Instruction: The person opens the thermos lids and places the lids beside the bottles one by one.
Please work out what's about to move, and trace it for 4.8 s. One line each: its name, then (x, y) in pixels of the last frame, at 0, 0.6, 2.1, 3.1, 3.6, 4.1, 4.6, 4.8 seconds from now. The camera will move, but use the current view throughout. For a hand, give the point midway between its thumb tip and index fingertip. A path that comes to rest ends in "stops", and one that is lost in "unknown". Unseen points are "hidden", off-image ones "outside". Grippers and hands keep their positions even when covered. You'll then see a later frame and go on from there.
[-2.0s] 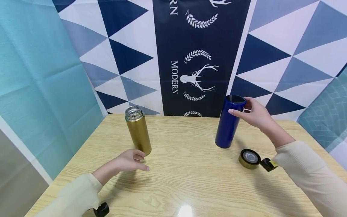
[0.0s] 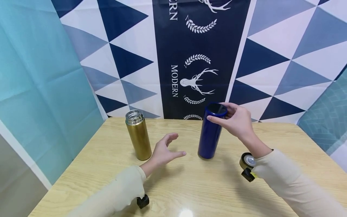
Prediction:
blue thermos bottle: (210, 134) (197, 143) (190, 155) (191, 156) (191, 156) stops
blue thermos lid with black top: (216, 112) (200, 118) (191, 130) (193, 132) stops
left hand: (187, 143) (198, 142) (201, 149) (202, 150) (200, 152) (199, 153) (201, 153) (202, 154)
right hand: (220, 111) (204, 118) (195, 131) (195, 133) (194, 134) (194, 134) (194, 137) (195, 137)

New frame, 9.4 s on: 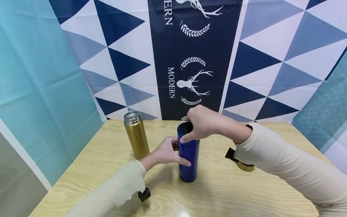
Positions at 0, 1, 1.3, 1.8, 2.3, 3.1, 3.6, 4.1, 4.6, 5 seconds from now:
right hand: (194, 138) (189, 136) (189, 135) (190, 136) (190, 136) (189, 131) (193, 136) (191, 137) (189, 135) (189, 135)

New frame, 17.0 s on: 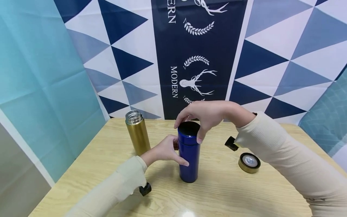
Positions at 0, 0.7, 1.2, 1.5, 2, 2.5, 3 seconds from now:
right hand: (192, 135) (189, 132) (191, 134) (191, 134) (192, 134) (193, 134) (188, 127)

